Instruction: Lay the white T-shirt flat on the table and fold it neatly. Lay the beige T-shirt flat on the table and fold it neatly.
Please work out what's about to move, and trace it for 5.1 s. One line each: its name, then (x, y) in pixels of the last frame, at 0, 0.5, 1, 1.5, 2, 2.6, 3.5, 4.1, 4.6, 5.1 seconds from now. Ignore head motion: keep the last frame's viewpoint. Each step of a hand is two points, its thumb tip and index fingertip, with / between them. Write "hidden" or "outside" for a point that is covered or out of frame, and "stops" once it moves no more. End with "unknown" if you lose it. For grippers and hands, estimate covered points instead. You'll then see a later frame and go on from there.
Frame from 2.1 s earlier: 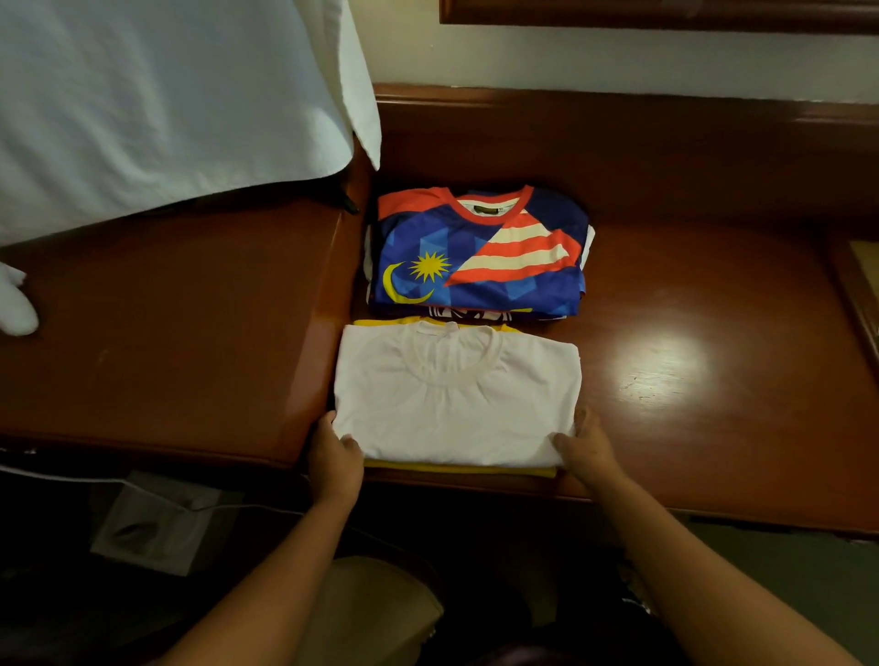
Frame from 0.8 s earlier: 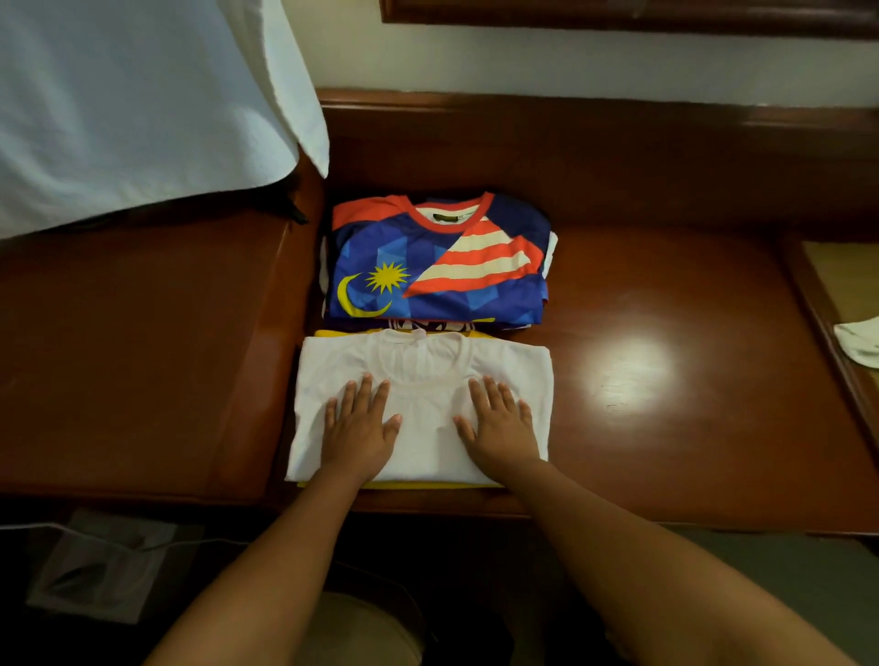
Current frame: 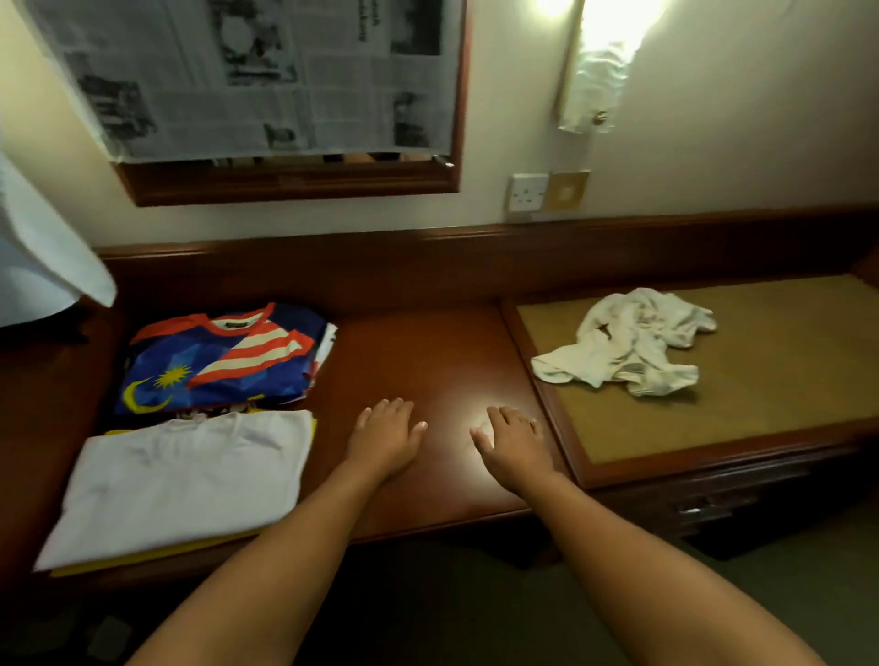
beige T-shirt with football player print: (632, 341) (632, 341) (632, 341) (612, 359) (628, 351) (629, 379) (646, 345) (611, 414) (580, 523) (490, 619)
left hand: (423, 419)/(410, 397) (573, 398)/(558, 380) (605, 373)/(594, 355) (589, 370)/(581, 357) (577, 383)/(571, 380) (539, 401)/(531, 385) (609, 329)/(612, 333) (610, 343)/(621, 361) (597, 554)/(610, 569) (434, 661)/outside
right hand: (474, 427)/(489, 409) (624, 402)/(638, 395) (665, 365)/(674, 360) (672, 376)/(671, 363) (688, 370)/(682, 368) (708, 441)/(713, 418) (742, 333)/(734, 334) (825, 358)/(806, 364) outside (824, 532)/(822, 556)

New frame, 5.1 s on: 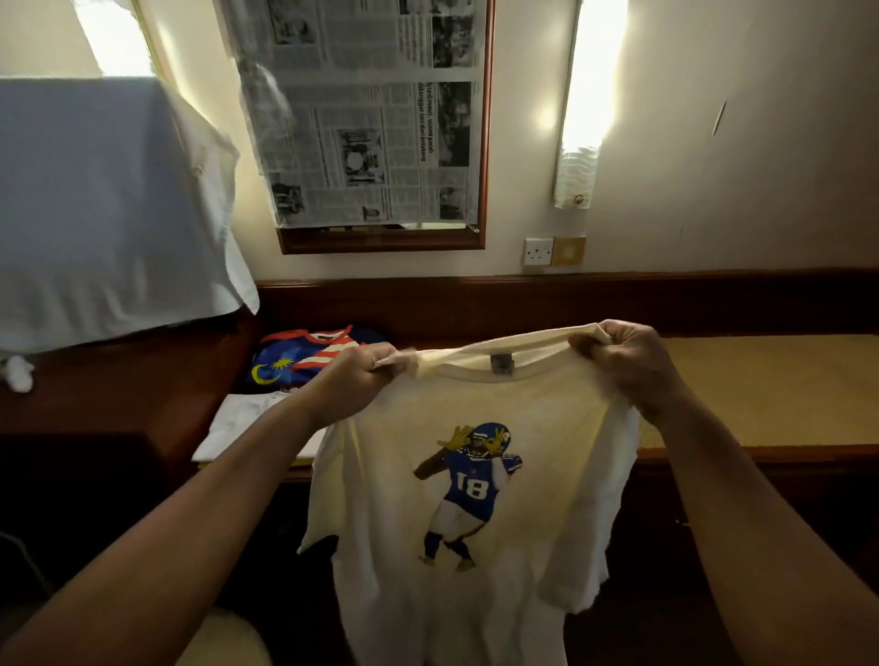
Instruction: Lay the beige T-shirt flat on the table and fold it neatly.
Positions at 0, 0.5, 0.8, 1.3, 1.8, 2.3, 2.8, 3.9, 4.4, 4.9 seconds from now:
beige T-shirt with football player print: (467, 501) (418, 468) (431, 414) (466, 397) (471, 408) (434, 411) (438, 416) (456, 403) (461, 400) (478, 409)
left hand: (403, 366)/(412, 372) (416, 317)/(424, 314) (451, 286)/(445, 276) (443, 316)/(426, 319) (419, 367)/(426, 374) (384, 315)/(387, 308) (379, 323)/(389, 321) (391, 337)/(384, 334) (377, 322)/(390, 317) (381, 340)/(384, 338)
right hand: (571, 336)/(576, 352) (519, 325)/(515, 357) (464, 329)/(445, 316) (462, 298)/(457, 306) (517, 303)/(508, 280) (522, 335)/(524, 346) (503, 322)/(501, 323) (541, 311)/(537, 310) (533, 313)/(532, 322) (568, 315)/(564, 322)

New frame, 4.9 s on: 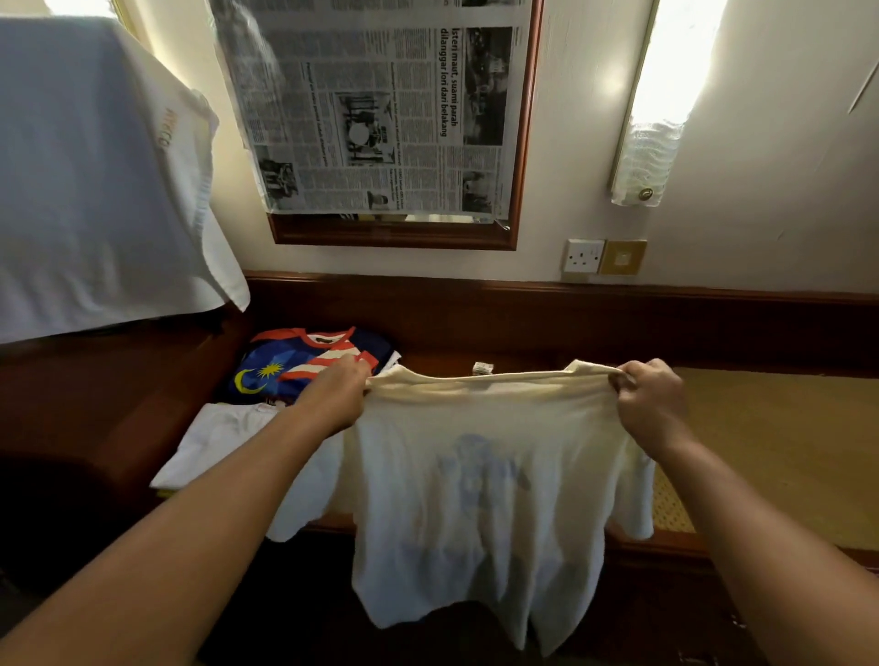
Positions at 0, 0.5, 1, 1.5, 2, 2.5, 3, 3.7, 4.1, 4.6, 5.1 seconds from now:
beige T-shirt with football player print: (481, 494) (477, 486) (477, 470) (481, 458) (480, 468) (474, 466) stops
left hand: (361, 383)/(366, 378) (357, 373)/(356, 388) (389, 345)/(388, 351) (414, 334)/(404, 340) (430, 408)/(426, 406) (420, 453)/(417, 431) (380, 505)/(355, 490) (365, 505)/(365, 508) (353, 491)/(346, 498) (391, 529)/(399, 501) (438, 478)/(435, 466)
right hand: (622, 373)/(615, 379) (602, 383)/(594, 387) (581, 349)/(580, 357) (556, 343)/(561, 348) (527, 411)/(533, 414) (516, 445)/(526, 434) (570, 519)/(579, 510) (570, 509)/(570, 513) (614, 508)/(623, 499) (557, 529)/(558, 509) (568, 493)/(574, 478)

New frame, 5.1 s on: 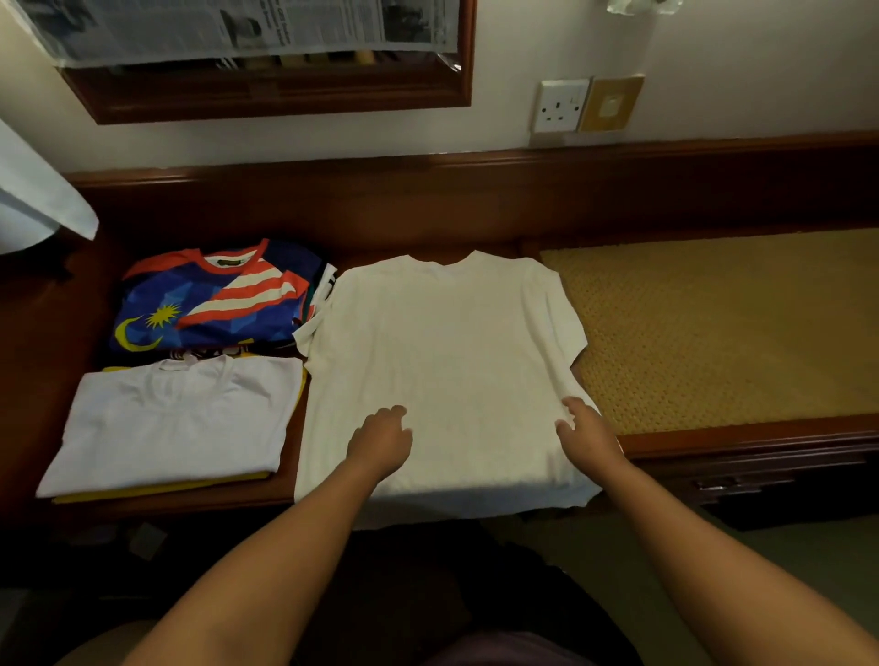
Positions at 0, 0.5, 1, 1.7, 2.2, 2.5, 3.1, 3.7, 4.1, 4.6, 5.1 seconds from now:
beige T-shirt with football player print: (442, 384) (442, 384) (446, 357) (452, 346) (475, 338) (478, 337) (487, 350) (454, 357) (455, 359) (449, 358) (478, 377)
left hand: (408, 426)/(402, 408) (479, 339)/(474, 326) (512, 297)/(505, 276) (535, 274)/(528, 256) (558, 270)/(551, 250) (524, 287)/(510, 270) (405, 305)/(390, 301) (317, 326)/(324, 333) (343, 328)/(332, 329) (281, 283)/(271, 284) (372, 317)/(368, 298)
right hand: (559, 420)/(562, 399) (580, 328)/(586, 334) (567, 297)/(570, 298) (596, 286)/(621, 279) (637, 269)/(643, 263) (568, 286)/(574, 275) (492, 280)/(495, 271) (357, 309)/(334, 296) (347, 276)/(345, 276) (312, 254)/(323, 261) (437, 301)/(448, 283)

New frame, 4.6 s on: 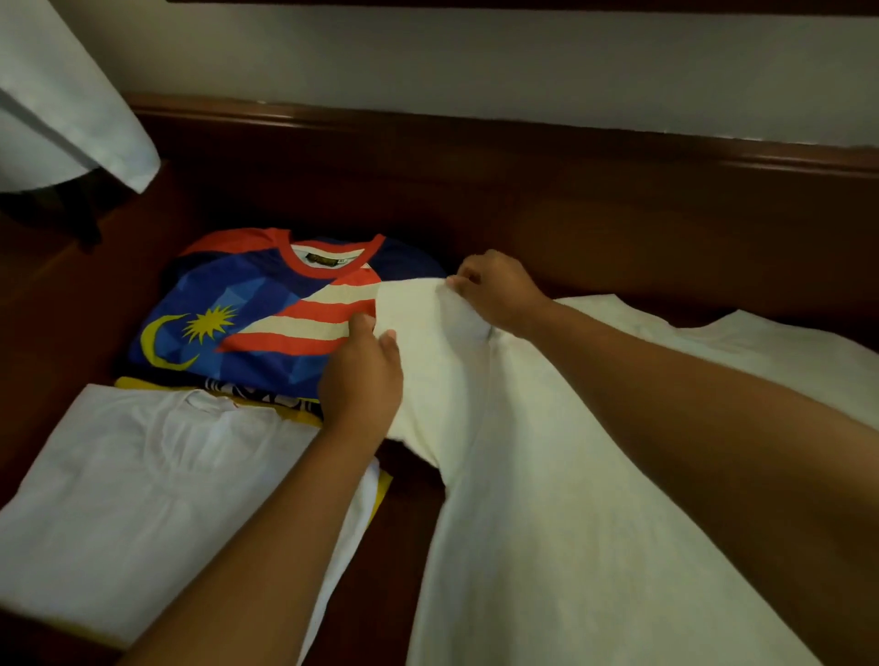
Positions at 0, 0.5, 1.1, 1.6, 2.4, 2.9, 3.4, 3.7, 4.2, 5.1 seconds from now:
beige T-shirt with football player print: (646, 529) (654, 534) (654, 534) (654, 534) (654, 534) (654, 534) (676, 558) (701, 563) stops
left hand: (385, 325)/(370, 319) (520, 412)/(517, 371) (590, 364)/(578, 329) (624, 339)/(603, 303) (622, 631)/(588, 558) outside outside outside outside outside
right hand: (446, 279)/(461, 294) (640, 409)/(658, 374) (774, 381)/(786, 349) (723, 358)/(738, 326) outside/(704, 572) outside outside outside outside outside

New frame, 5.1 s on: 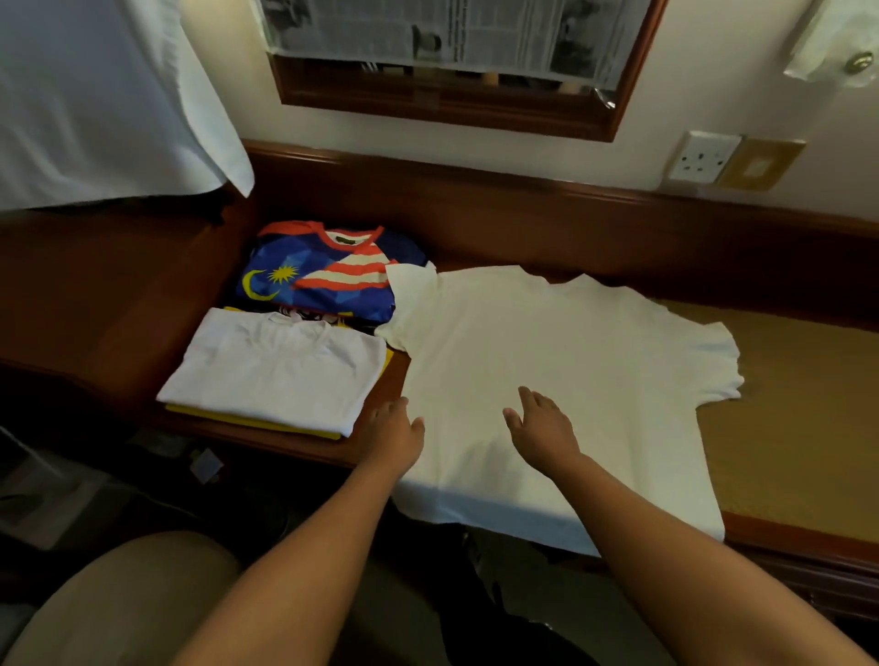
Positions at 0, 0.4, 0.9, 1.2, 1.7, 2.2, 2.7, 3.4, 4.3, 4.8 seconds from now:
beige T-shirt with football player print: (549, 395) (549, 395) (545, 390) (545, 390) (541, 385) (560, 390) (574, 398) (565, 412) (561, 415) (557, 417)
left hand: (418, 416)/(404, 398) (392, 340)/(376, 334) (388, 328)/(374, 326) (381, 330)/(376, 332) (408, 317)/(406, 312) (440, 319)/(438, 312) (481, 332)/(477, 326) (450, 293)/(455, 282) (456, 278)/(456, 273) (492, 287)/(491, 286)
right hand: (509, 408)/(523, 389) (452, 313)/(462, 302) (406, 270)/(410, 263) (391, 270)/(389, 272) (418, 247)/(424, 256) (457, 255)/(449, 246) (491, 264)/(485, 251) (504, 309)/(503, 305) (501, 291)/(510, 291) (478, 322)/(485, 330)

